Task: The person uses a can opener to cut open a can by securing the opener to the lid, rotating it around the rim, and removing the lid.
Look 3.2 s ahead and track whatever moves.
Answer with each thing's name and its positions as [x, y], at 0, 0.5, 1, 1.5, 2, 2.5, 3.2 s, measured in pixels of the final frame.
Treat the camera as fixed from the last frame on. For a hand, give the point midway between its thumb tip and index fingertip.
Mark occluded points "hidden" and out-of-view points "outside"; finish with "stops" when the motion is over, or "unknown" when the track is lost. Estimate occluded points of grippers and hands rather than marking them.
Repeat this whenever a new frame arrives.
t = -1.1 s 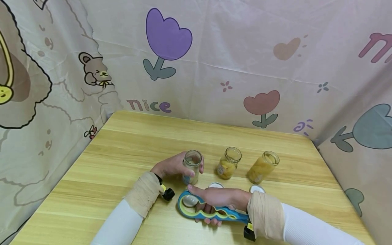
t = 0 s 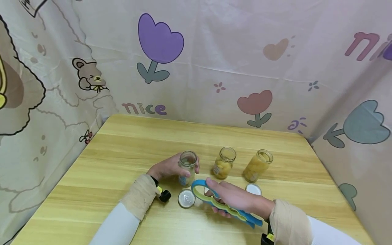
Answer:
blue and yellow jar opener: [225, 206] [242, 212] [262, 211] [274, 200] [284, 194] [287, 197] hidden
right hand: [202, 194] [223, 200] [246, 202] [262, 194] [280, 192] [282, 195] unknown

